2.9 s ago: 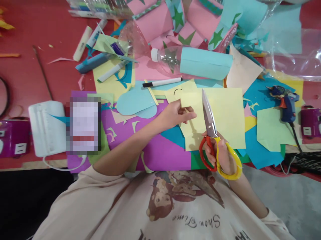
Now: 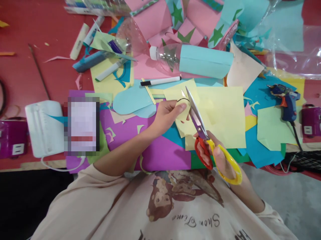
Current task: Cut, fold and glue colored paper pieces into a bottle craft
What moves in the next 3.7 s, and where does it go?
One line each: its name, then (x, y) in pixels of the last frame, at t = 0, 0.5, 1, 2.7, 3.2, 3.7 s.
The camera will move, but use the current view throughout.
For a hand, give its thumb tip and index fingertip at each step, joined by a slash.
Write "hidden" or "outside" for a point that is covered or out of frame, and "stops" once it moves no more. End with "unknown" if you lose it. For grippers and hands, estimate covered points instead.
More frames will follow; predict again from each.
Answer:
left hand: (188, 102)/(187, 119) (187, 103)/(188, 119) (187, 102)/(186, 115) (191, 112)/(186, 121) (188, 109)/(187, 119) (186, 107)/(184, 116)

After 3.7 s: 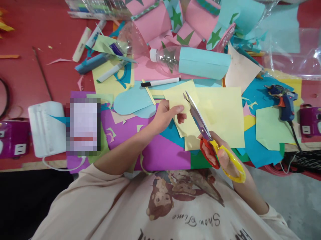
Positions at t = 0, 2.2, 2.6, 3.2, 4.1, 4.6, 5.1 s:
red and yellow scissors: (208, 137) (213, 133) (246, 121) (237, 108) stops
rounded yellow paper strip: (181, 106) (176, 97) (172, 94) (173, 93) (182, 96) (187, 94) (186, 100)
rounded yellow paper strip: hidden hidden hidden hidden (196, 87) (194, 94) (195, 98)
left hand: (185, 107)/(183, 117) (178, 96)/(178, 108) (177, 92)/(177, 105) (182, 93)/(175, 95) (183, 101)/(182, 100) (184, 100)/(186, 92) (188, 105)/(190, 103)
right hand: (220, 150)/(198, 140) (222, 141)/(204, 134) (236, 126)/(239, 118) (238, 118)/(240, 104) (198, 88)/(201, 88) (196, 94)/(197, 94) (192, 95)/(195, 95)

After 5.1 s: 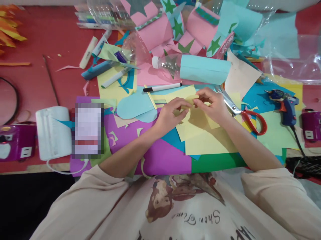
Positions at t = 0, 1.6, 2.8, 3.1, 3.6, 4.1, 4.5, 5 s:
blue hot glue gun: (286, 103) hidden (216, 99) (216, 98) (220, 95) (218, 102) stops
rounded yellow paper strip: (188, 105) (186, 97) stops
rounded yellow paper strip: (196, 103) (209, 119) stops
left hand: (189, 110)/(191, 108) (185, 108)/(188, 97) (187, 111)/(189, 91) stops

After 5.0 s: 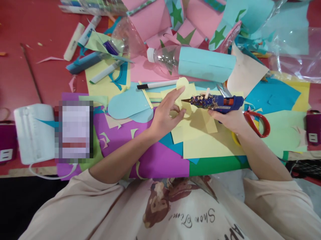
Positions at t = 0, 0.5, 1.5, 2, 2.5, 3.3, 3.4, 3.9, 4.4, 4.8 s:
blue hot glue gun: (221, 103) (222, 103) (224, 99) (302, 93) (299, 95) (295, 101) stops
rounded yellow paper strip: (184, 97) (183, 97) (182, 95) (180, 94) (174, 87) (173, 85) (173, 85) (180, 90) (191, 103) (192, 104)
rounded yellow paper strip: (210, 123) (210, 123) (210, 123) hidden hidden (187, 121) (189, 118) (195, 113) (196, 118) (198, 117)
left hand: (184, 110)/(185, 88) (184, 110)/(184, 88) (183, 110)/(181, 87) (183, 110)/(181, 86) (179, 104)/(173, 79) (177, 101)/(174, 77) (177, 102)/(174, 77) (182, 108)/(182, 84) (187, 116)/(195, 95) (188, 116)/(196, 96)
right hand: (207, 111)/(213, 111) (209, 110)/(217, 110) (210, 106)/(216, 105) (286, 96)/(282, 99) unknown

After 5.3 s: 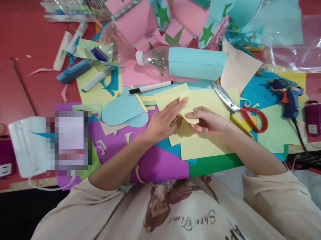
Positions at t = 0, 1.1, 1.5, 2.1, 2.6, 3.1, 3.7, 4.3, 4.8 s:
rounded yellow paper strip: (186, 106) (186, 108) (186, 108) (185, 107) (181, 97) (181, 97) (182, 99) (184, 116) (185, 118)
rounded yellow paper strip: (191, 119) (191, 118) (191, 118) (191, 119) (186, 110) (187, 112) (187, 109) (187, 113) (189, 115)
left hand: (181, 118)/(188, 99) (181, 118)/(189, 100) (182, 119)/(189, 100) (182, 119)/(188, 98) (178, 114)/(182, 92) (177, 114)/(184, 94) (177, 113)/(178, 91) (183, 112)/(182, 111) (182, 111)/(180, 112)
right hand: (183, 115)/(197, 126) (183, 114)/(195, 126) (184, 114)/(195, 125) (183, 114)/(195, 125) (184, 107)/(195, 115) (183, 109)/(196, 116) (186, 105)/(195, 114) (188, 113)/(193, 120) (185, 114)/(184, 120)

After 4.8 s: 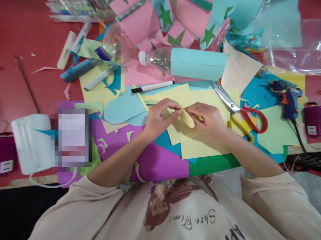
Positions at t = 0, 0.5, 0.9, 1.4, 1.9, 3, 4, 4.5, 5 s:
rounded yellow paper strip: (186, 117) (186, 117) (185, 112) (182, 108) (181, 112) (181, 114) (180, 114) (182, 112) (181, 111)
rounded yellow paper strip: (190, 114) (190, 114) (192, 109) (188, 109) (186, 112) (184, 114) (184, 114) (186, 112) (184, 111)
left hand: (183, 111)/(181, 112) (183, 110)/(180, 112) (179, 106)/(177, 109) (180, 106)/(173, 99) (185, 114)/(179, 104) (187, 115)/(182, 117) (187, 119)/(182, 117) (186, 115)/(181, 107) (184, 114)/(183, 108)
right hand: (186, 113)/(185, 119) (187, 114)/(185, 120) (192, 106)/(191, 105) (186, 110)/(189, 113) (183, 115)/(186, 115) (183, 115)/(185, 118) (183, 115)/(185, 117) (185, 113)/(188, 114) (185, 114)/(186, 116)

